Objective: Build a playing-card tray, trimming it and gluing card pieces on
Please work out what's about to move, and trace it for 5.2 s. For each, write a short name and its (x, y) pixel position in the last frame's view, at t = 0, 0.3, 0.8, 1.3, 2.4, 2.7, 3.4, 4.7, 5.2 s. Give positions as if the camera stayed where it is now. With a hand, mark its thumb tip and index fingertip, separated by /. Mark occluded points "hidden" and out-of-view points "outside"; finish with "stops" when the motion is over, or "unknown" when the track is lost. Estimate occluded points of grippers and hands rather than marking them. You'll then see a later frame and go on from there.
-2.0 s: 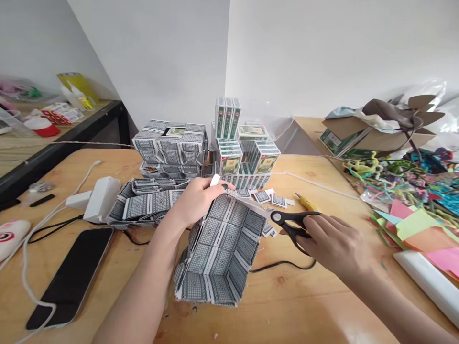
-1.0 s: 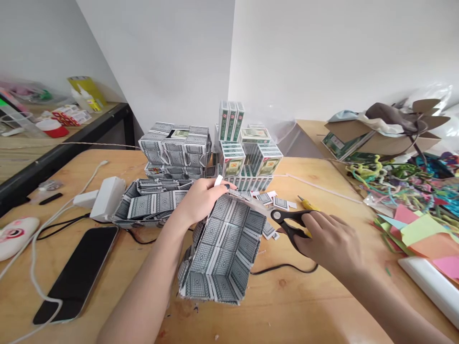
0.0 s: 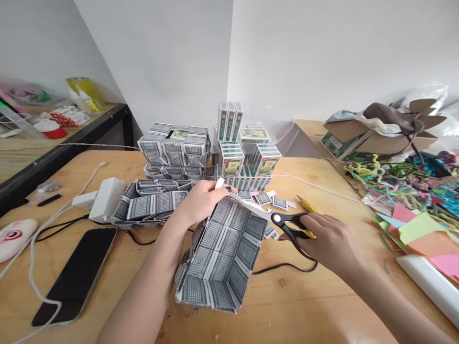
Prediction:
black-handled scissors: (280, 220) (281, 221) (280, 218) (277, 218) (278, 219) (278, 218) (278, 220) (276, 218) (272, 213)
right hand: (289, 230)/(304, 234) (294, 230)/(306, 236) (303, 226)/(308, 235) (298, 227)/(305, 238) (293, 226)/(306, 235) (300, 226)/(307, 235) (300, 226)/(307, 237) (290, 222)/(301, 230) (293, 220)/(301, 232)

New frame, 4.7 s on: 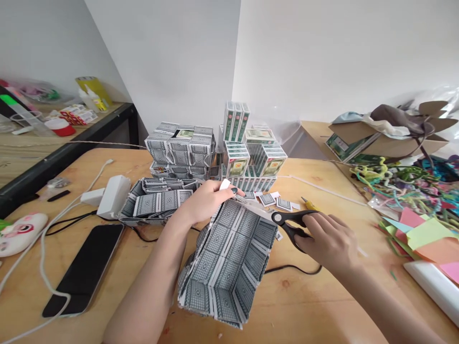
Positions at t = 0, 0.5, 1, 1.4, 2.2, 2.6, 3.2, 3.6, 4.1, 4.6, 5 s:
playing-card tray: (227, 262) (223, 260) (221, 256) (220, 257) (220, 254) (221, 252) (222, 255) (222, 257) (223, 258) (226, 259) (228, 258)
black-handled scissors: (280, 219) (276, 214) (272, 213) (271, 215) (269, 215) (271, 214) (272, 217) (269, 216) (269, 217) (271, 216) (271, 214)
thin white card strip: (224, 184) (220, 181) (218, 180) (218, 180) (217, 178) hidden hidden hidden hidden hidden (228, 189)
left hand: (236, 191)/(244, 195) (232, 189)/(240, 193) (230, 186)/(238, 190) (229, 185)/(238, 192) (227, 181)/(237, 191) (224, 178)/(237, 195) (226, 181)/(241, 195) (229, 183)/(243, 197) (231, 182)/(244, 199) (235, 182)/(248, 199) (245, 197)/(241, 179)
right hand: (295, 223)/(305, 232) (298, 221)/(306, 233) (280, 221)/(293, 222) (284, 221)/(296, 227) (284, 220)/(296, 233) (282, 220)/(295, 227) (286, 226)/(295, 229) (285, 224)/(296, 232) (284, 225)/(291, 227) (286, 220)/(296, 230) (284, 218)/(297, 229)

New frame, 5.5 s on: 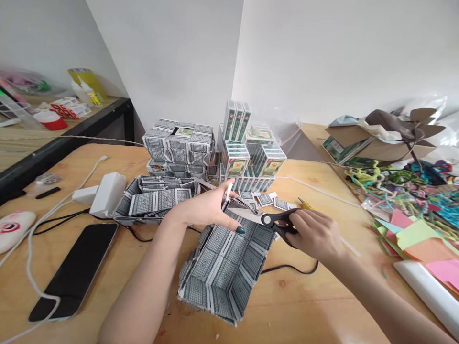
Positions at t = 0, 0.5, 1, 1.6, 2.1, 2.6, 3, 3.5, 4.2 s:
playing-card tray: (226, 262) (227, 254) (228, 254) (226, 257) (230, 246) (233, 243) (235, 240) (226, 253) (232, 265)
black-handled scissors: (270, 221) (295, 208) (283, 244) (277, 245) stops
thin white card strip: (227, 192) (227, 187) (228, 187) (228, 194) (214, 186) (216, 188) (227, 181) hidden hidden
left hand: (241, 231)/(236, 179) (239, 205)/(246, 192) (238, 203)/(246, 194) (236, 211)/(249, 199) (228, 196)/(237, 190) (234, 194)/(240, 182) (229, 193)/(234, 189) (210, 205)/(216, 213) (220, 211)/(217, 219)
right hand: (285, 222)/(296, 232) (294, 222)/(308, 232) (284, 245)/(285, 249) (249, 232)/(242, 197) (247, 209)/(239, 193) (245, 204)/(239, 186) (255, 195)/(245, 181) (270, 189)/(263, 197) (269, 203)/(267, 198)

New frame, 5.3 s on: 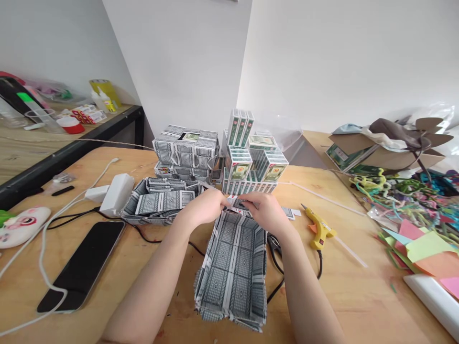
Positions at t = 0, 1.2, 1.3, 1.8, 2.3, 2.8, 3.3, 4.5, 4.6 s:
small square playing-card piece: (240, 204) (232, 206) (232, 207) (228, 205) (228, 204) (236, 204) (238, 205) (234, 205) (233, 205)
left hand: (222, 207)/(229, 215) (221, 210)/(228, 214) (221, 210)/(231, 212) (221, 207)/(233, 205) (221, 208)/(232, 209) (228, 208)/(228, 215) (228, 209)/(229, 215) (226, 209)/(226, 216) (226, 210)/(225, 215)
right hand: (245, 203)/(235, 201) (241, 208)/(228, 204) (241, 208)/(227, 206) (236, 209)/(228, 206) (236, 207)/(227, 208) (244, 208)/(241, 210) (242, 210)/(242, 213) (236, 209)/(238, 213) (235, 209)/(236, 213)

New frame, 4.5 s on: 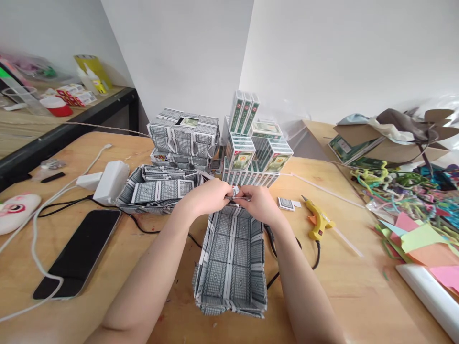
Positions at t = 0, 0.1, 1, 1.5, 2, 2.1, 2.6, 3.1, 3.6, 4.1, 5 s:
right hand: (237, 200)/(238, 204) (235, 199)/(237, 204) (236, 207)/(235, 210) (236, 208)/(237, 210) (234, 211)/(232, 209) (234, 211)/(233, 212) (232, 208)/(234, 212) (232, 209)/(234, 212) (233, 210)/(232, 211) (232, 210)/(234, 214) (234, 209)/(231, 194)

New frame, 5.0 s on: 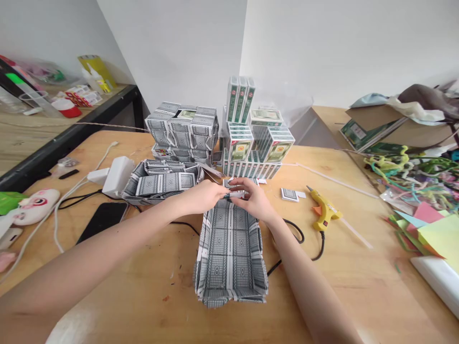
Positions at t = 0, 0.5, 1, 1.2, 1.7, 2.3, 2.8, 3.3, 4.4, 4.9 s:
playing-card tray: (231, 250) (230, 248) (229, 249) (228, 250) (229, 254) (228, 265) stops
yellow hot glue gun: (326, 210) (326, 210) (326, 210) (326, 210) (326, 210) (326, 210) (326, 210) (326, 210) (324, 206) (326, 200)
left hand: (226, 196)/(232, 201) (208, 213)/(209, 188) (214, 216)/(214, 189) (210, 204)/(215, 191) (208, 203)/(216, 194) (209, 214)/(218, 210) (208, 202)/(213, 198) (207, 203)/(209, 209) (208, 202)/(213, 205) (206, 205)/(207, 211)
right hand: (233, 200)/(230, 186) (233, 195)/(225, 192) (231, 197)/(222, 197) (230, 198)/(222, 199) (228, 202)/(222, 205) (229, 211)/(222, 214) (225, 208)/(218, 209) (223, 210)/(217, 209) (320, 214)/(326, 217) (315, 209)/(325, 212)

